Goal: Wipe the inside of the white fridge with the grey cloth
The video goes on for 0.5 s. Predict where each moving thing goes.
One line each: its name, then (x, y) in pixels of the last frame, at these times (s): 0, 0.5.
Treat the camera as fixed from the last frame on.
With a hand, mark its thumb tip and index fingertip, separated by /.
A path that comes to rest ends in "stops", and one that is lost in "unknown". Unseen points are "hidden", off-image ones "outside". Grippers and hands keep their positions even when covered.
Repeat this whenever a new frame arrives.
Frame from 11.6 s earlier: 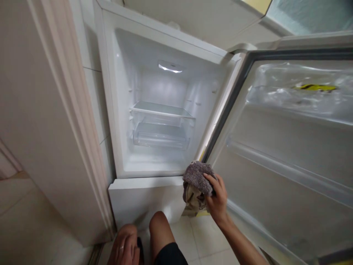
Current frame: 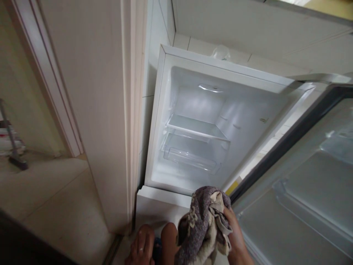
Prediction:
grey cloth: (205, 225) (199, 234)
right hand: (215, 203)/(213, 198) (210, 215)/(209, 215)

